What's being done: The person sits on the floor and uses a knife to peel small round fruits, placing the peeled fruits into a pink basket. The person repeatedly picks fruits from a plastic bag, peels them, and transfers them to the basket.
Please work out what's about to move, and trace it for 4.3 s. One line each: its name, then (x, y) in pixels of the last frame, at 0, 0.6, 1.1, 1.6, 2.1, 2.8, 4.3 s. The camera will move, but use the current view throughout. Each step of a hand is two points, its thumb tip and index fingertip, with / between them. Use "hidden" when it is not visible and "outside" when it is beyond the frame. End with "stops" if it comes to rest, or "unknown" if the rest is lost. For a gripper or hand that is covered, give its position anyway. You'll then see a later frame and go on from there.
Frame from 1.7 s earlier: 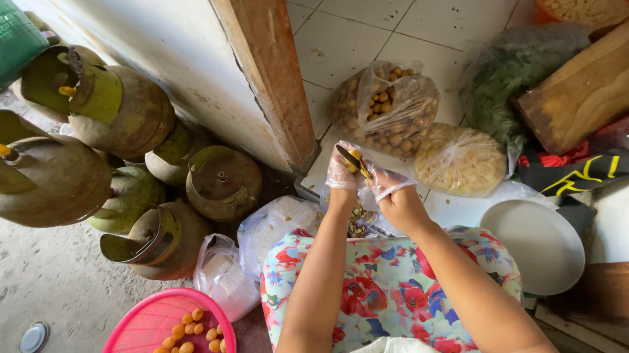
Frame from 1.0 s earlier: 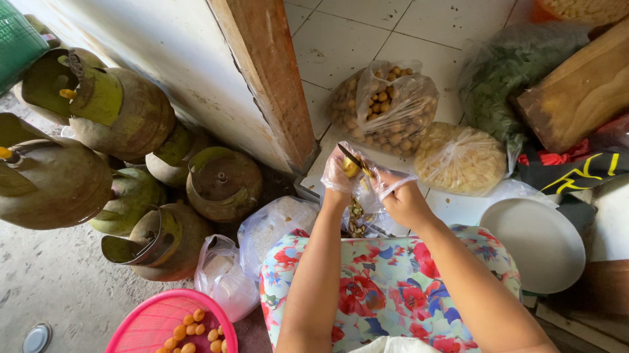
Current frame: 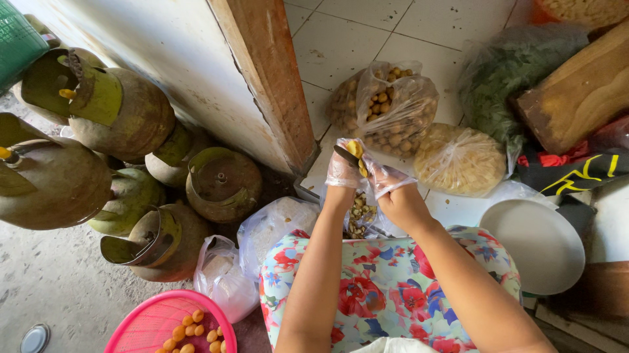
left hand: (355, 146)/(358, 148) (355, 148)/(357, 152) (347, 145)/(353, 152) (339, 148)/(348, 153) (364, 168)/(356, 155) (365, 156)/(359, 147) (351, 151)/(356, 153)

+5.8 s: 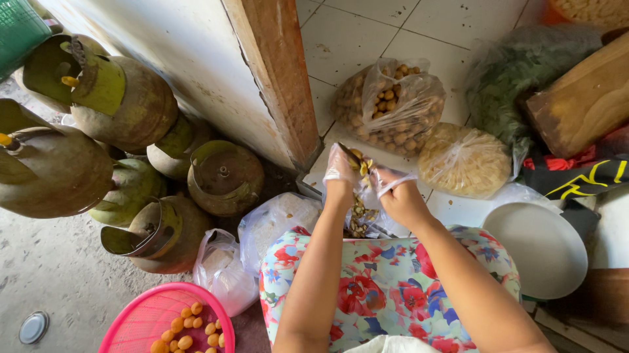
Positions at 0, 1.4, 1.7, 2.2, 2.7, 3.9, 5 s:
small paring knife: (358, 161) (352, 162) (360, 160) (356, 168) (371, 151) (355, 155) (350, 157)
small round yellow fruit: (356, 157) (353, 170) (356, 170) (352, 168) (348, 158) (353, 148) (350, 156)
left hand: (355, 156)/(360, 153) (344, 153)/(350, 159) (340, 149)/(353, 157) (332, 149)/(344, 158) (339, 144)/(349, 148) (350, 145)/(360, 149) (352, 160)/(350, 153)
right hand: (382, 187)/(371, 172) (372, 181)/(361, 159) (380, 181)/(367, 158) (379, 187)/(367, 168) (383, 169)/(378, 149) (375, 172)/(366, 150) (371, 177)/(361, 154)

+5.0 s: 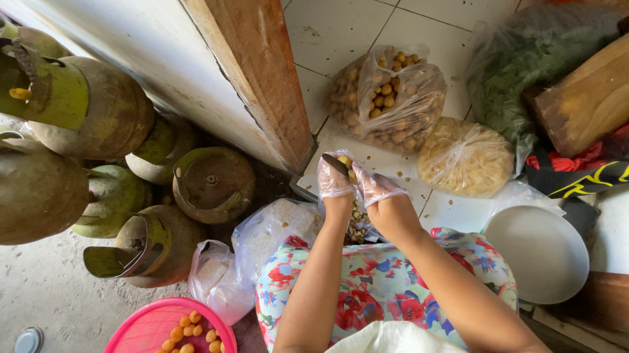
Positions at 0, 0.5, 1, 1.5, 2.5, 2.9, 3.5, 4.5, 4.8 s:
small paring knife: (344, 170) (348, 171) (348, 172) (355, 161) (349, 170) (342, 174) (341, 172) (367, 154) (361, 158)
small round yellow fruit: (344, 163) (345, 165) (346, 166) (350, 172) (345, 161) (340, 163) (340, 164) (361, 158) (359, 154)
left hand: (346, 168)/(343, 160) (336, 161)/(343, 159) (336, 159)/(348, 159) (332, 161)/(347, 163) (330, 157)/(344, 153) (338, 159)/(341, 160) (334, 161)/(341, 161) (362, 164)/(369, 158) (357, 160)/(361, 150)
right hand: (366, 190)/(356, 167) (368, 192)/(359, 171) (370, 193)/(359, 169) (370, 184)/(360, 163) (370, 192)/(361, 169) (364, 193)/(353, 169) (365, 191)/(354, 168) (378, 176)/(371, 157) (377, 180)/(372, 158)

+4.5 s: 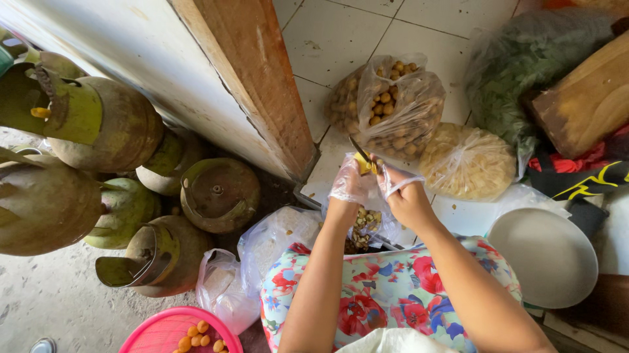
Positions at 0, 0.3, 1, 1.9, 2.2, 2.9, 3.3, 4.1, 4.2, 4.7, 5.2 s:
small paring knife: (368, 159) (362, 163) (359, 163) (363, 161) (350, 180) (359, 166) (353, 179) (357, 183) (354, 186) (353, 180) (354, 172)
small round yellow fruit: (362, 163) (360, 159) (362, 172) (365, 174) (349, 173) (362, 177) (351, 176) (349, 181) (347, 181) (350, 185) (351, 168)
left hand: (363, 168)/(370, 163) (358, 164)/(362, 154) (354, 164)/(363, 163) (364, 171)/(365, 169) (338, 161)/(349, 165) (347, 165)/(355, 162) (340, 165)/(349, 168) (333, 166)/(346, 168) (329, 161)/(343, 169) (348, 168)/(347, 164) (343, 161)/(353, 154)
right hand: (379, 179)/(372, 161) (378, 184)/(373, 162) (380, 184)/(370, 161) (379, 183)/(371, 164) (372, 196)/(362, 180) (376, 186)/(366, 166) (373, 199)/(366, 180) (376, 201)/(373, 197) (373, 203)/(370, 198) (371, 199)/(369, 193) (372, 191)/(367, 176)

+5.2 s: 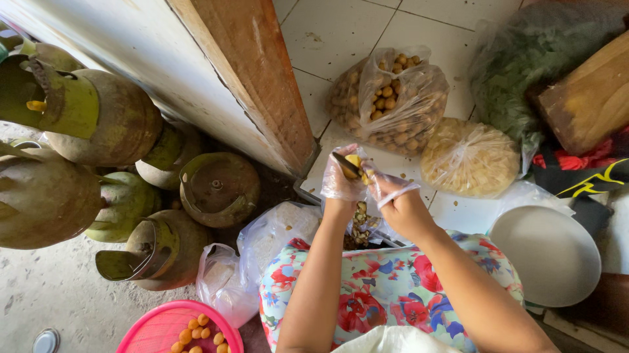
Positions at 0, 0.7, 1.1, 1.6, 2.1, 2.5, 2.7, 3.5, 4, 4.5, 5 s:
small paring knife: (354, 169) (354, 163) (362, 160) (359, 161) (348, 168) (353, 160) (360, 155) (358, 164) (368, 153) (358, 162) (353, 164)
small round yellow fruit: (352, 165) (358, 170) (363, 172) (357, 160) (351, 159) (356, 166) (361, 168) (356, 166) (345, 159) (349, 159) (351, 156)
left hand: (343, 157)/(353, 150) (350, 159)/(360, 160) (371, 176)/(367, 163) (361, 163)/(364, 157) (342, 159)/(352, 162) (358, 166)/(357, 154) (362, 172)/(358, 156) (347, 166)/(352, 153) (353, 158)/(351, 157) (337, 151)/(353, 152) (341, 155)/(352, 151)
right hand: (372, 187)/(368, 172) (373, 184)/(364, 163) (379, 180)/(371, 164) (375, 181)/(370, 164) (373, 188)/(360, 164) (377, 184)/(361, 158) (382, 177)/(370, 152) (378, 184)/(367, 167) (385, 178)/(376, 154) (372, 181)/(367, 162) (372, 185)/(361, 162)

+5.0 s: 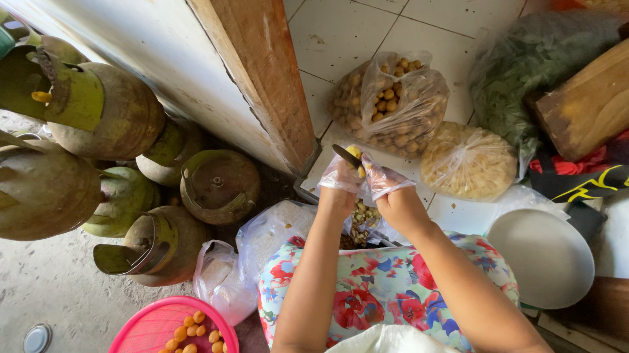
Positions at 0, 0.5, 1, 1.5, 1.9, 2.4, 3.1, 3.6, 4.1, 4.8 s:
small paring knife: (355, 162) (351, 162) (349, 166) (347, 165) (365, 156) (352, 174) (346, 174) (365, 156) (354, 163) (370, 151)
small round yellow fruit: (353, 154) (351, 158) (347, 157) (347, 158) (360, 165) (346, 169) (344, 170) (336, 161) (342, 162) (340, 152)
left hand: (343, 153)/(354, 150) (344, 153)/(354, 154) (338, 150)/(350, 153) (339, 152)/(352, 154) (367, 171)/(362, 156) (335, 154)/(343, 160) (315, 159)/(341, 164) (310, 148)/(339, 148) (320, 150)/(343, 153) (346, 147)/(343, 147)
right hand: (373, 183)/(363, 159) (373, 184)/(361, 161) (370, 187)/(361, 171) (372, 185)/(360, 164) (381, 179)/(374, 159) (370, 191)/(362, 176) (369, 193)/(358, 173) (380, 179)/(374, 158) (371, 182)/(364, 162) (389, 179)/(381, 154)

